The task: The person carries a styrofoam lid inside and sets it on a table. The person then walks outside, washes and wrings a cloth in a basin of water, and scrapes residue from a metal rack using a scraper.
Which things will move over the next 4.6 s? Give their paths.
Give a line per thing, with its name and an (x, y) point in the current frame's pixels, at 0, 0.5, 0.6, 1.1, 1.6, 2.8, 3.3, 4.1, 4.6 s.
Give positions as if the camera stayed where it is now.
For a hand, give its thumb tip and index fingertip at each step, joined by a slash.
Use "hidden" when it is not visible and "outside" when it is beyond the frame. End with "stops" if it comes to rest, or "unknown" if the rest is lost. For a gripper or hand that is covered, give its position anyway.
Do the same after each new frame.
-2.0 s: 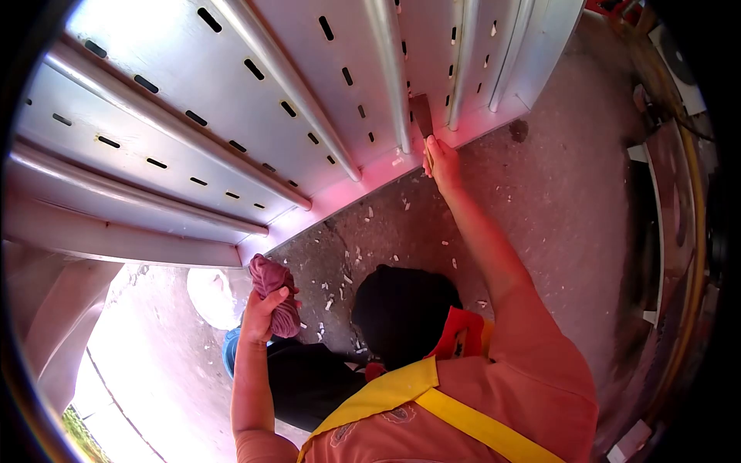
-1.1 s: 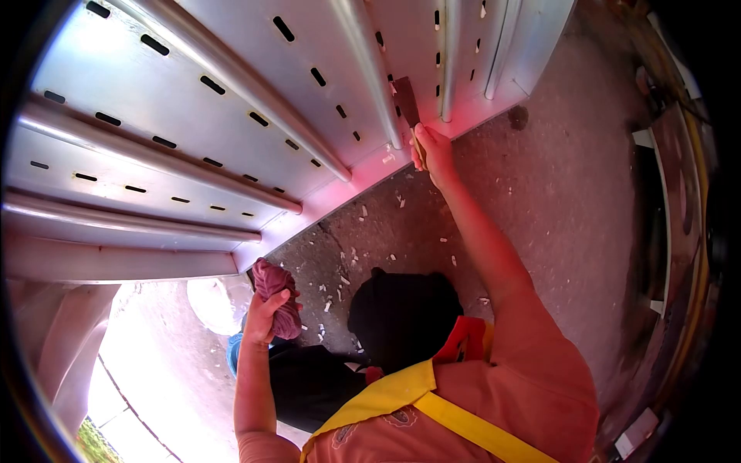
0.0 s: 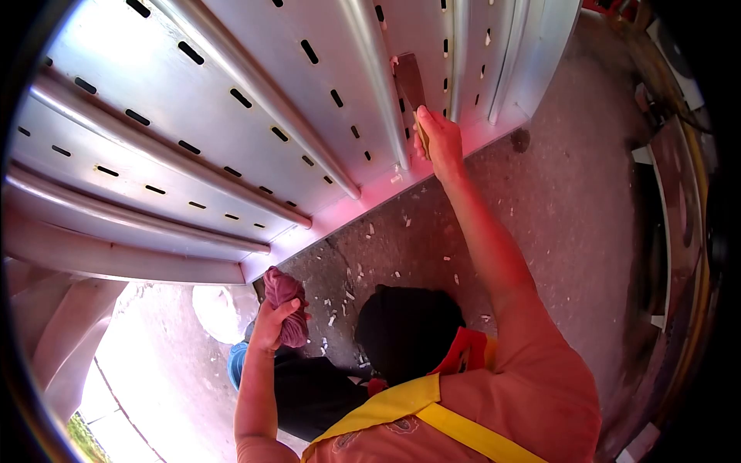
metal scraper with wooden handle: (417, 105) (421, 119) (421, 108) (415, 85) (419, 75) outside outside outside outside
twisted mauve cloth: (286, 306) (284, 307) (284, 305) (281, 307) (281, 308) (273, 305) stops
left hand: (297, 300)/(299, 291) (294, 301)/(295, 292) (295, 301)/(296, 292) (291, 302)/(292, 290) (290, 303)/(291, 290) (283, 304)/(286, 292) stops
right hand: (425, 111)/(418, 132) (423, 124)/(416, 140) (426, 114)/(416, 129) (420, 89)/(412, 109) (427, 76)/(415, 98) outside outside outside outside

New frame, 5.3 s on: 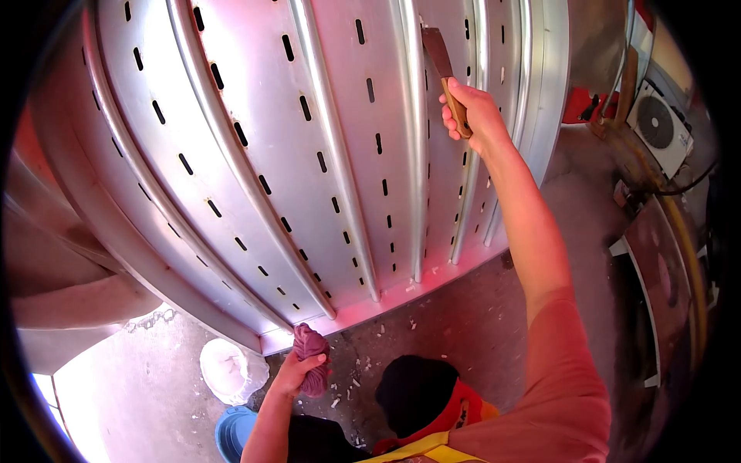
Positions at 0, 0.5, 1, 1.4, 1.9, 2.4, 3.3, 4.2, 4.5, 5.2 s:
metal scraper with wooden handle: (447, 80) (443, 74) (448, 70) (449, 41) (445, 70) (440, 66) (439, 201) (452, 204) (422, 295) (460, 255)
twisted mauve cloth: (311, 358) (308, 357) (312, 359) (316, 359) (315, 358) (313, 355) (321, 359) (323, 356) stops
left hand: (323, 355)/(324, 348) (321, 357)/(321, 350) (325, 357)/(326, 349) (327, 358)/(327, 349) (326, 356)/(326, 347) (324, 353)/(324, 345) (333, 358)/(330, 349) (335, 352)/(333, 346) stops
right hand: (450, 76)/(445, 97) (450, 75)/(443, 97) (452, 72)/(446, 92) (452, 45)/(438, 63) (447, 66)/(439, 85) (443, 64)/(431, 82) (442, 208)/(430, 218) (455, 211)/(440, 216) (426, 302)/(429, 296) (463, 255)/(459, 266)

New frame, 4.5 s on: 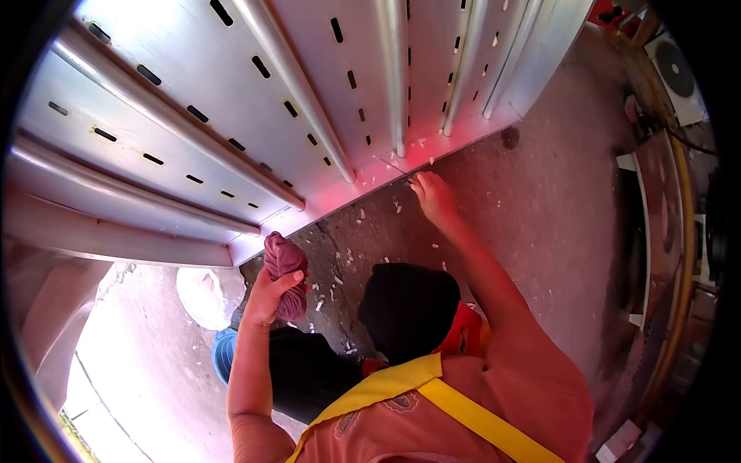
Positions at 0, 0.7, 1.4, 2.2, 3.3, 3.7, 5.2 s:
metal scraper with wooden handle: (408, 175) (456, 126) (465, 113) (459, 121) (464, 69) (468, 64) (482, 49)
twisted mauve cloth: (286, 274) (289, 272) (302, 266) (296, 267) (289, 268) (285, 269) (284, 275)
left hand: (298, 272)/(297, 258) (302, 269)/(301, 255) (313, 261)/(312, 251) (308, 261)/(307, 251) (302, 265)/(301, 251) (297, 268)/(297, 254) (297, 276)/(296, 260)
right hand: (413, 184)/(417, 177) (460, 127)/(455, 140) (467, 114)/(468, 128) (463, 124)/(456, 139) (469, 71)/(457, 87) (474, 62)/(465, 85) (493, 55)/(480, 71)

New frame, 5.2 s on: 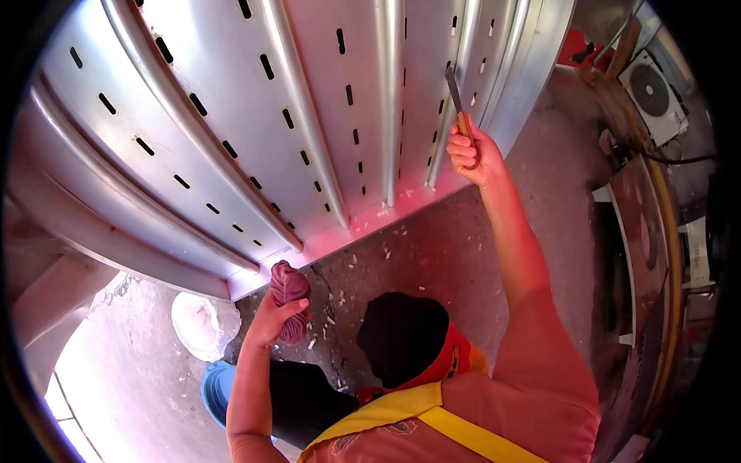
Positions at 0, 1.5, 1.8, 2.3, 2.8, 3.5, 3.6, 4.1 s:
metal scraper with wooden handle: (460, 111) (462, 68) (465, 45) (468, 30) (466, 38) (442, 0) (451, 39) outside
right hand: (468, 115)/(458, 129) (472, 68)/(459, 83) (476, 44)/(460, 62) (479, 26)/(464, 47) (476, 35)/(461, 54) outside/(438, 24) (462, 36)/(451, 60) outside

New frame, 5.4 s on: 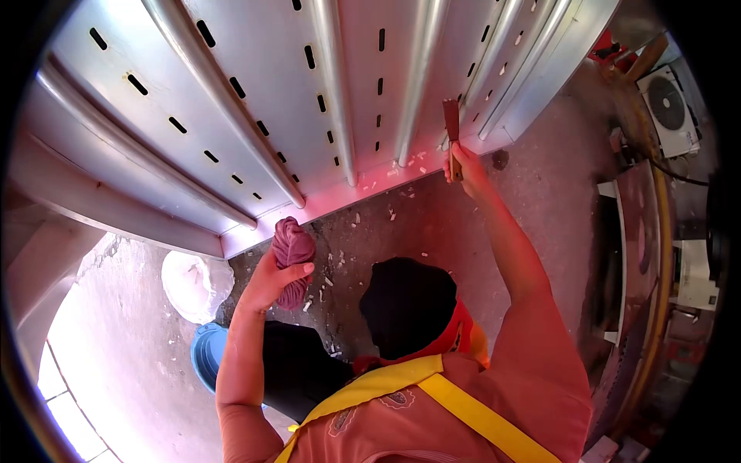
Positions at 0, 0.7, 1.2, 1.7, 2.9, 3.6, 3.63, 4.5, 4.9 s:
metal scraper with wooden handle: (454, 139) (388, 190) (264, 171) (232, 186) (241, 221) (183, 235) (180, 232) (214, 252) (306, 223)
twisted mauve cloth: (293, 260) (230, 186) (232, 203) (117, 234) (92, 271) (70, 359) (69, 358) (69, 295) (121, 250)
left hand: (310, 266)/(305, 247) (241, 178)/(244, 166) (263, 263)/(241, 199) (141, 294)/(150, 224) (113, 339)/(115, 245) (110, 409)/(85, 327) (110, 409)/(84, 324) (95, 354)/(86, 267) (104, 258)/(120, 226)
right hand: (455, 142)/(447, 153) (395, 208)/(396, 199) (275, 166)/(267, 157) (238, 194)/(233, 180) (246, 219)/(241, 211) (185, 236)/(187, 226) (182, 234)/(183, 224) (217, 253)/(217, 244) (313, 229)/(318, 218)

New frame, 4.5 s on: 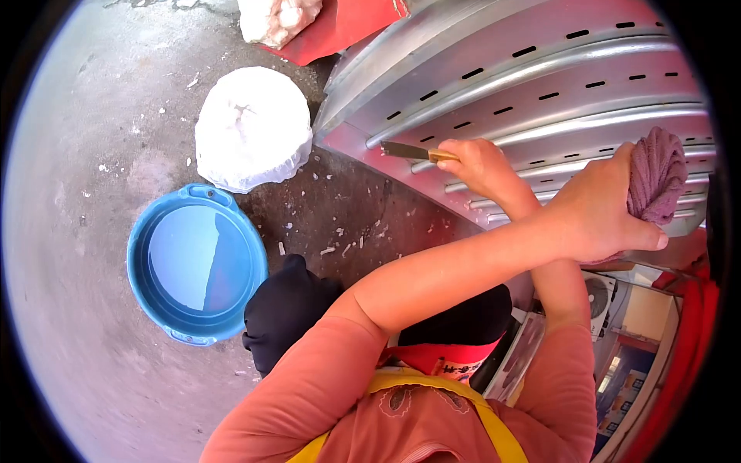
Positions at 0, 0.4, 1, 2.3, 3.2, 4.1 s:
metal scraper with wooden handle: (426, 154) (469, 204) (589, 221) (657, 208) (674, 208) (693, 204)
twisted mauve cloth: (655, 176) (587, 150) (570, 196) (592, 188) (594, 190) hidden
left hand: (650, 243)/(631, 161) (616, 167)/(599, 149) (569, 211)/(571, 185) (588, 200)/(594, 180) (590, 202)/(597, 181) unknown
right hand: (445, 165)/(445, 156) (475, 214)/(476, 209) (585, 230)/(585, 223) (653, 212)/(651, 207) (672, 212)/(669, 204) (691, 207)/(690, 198)

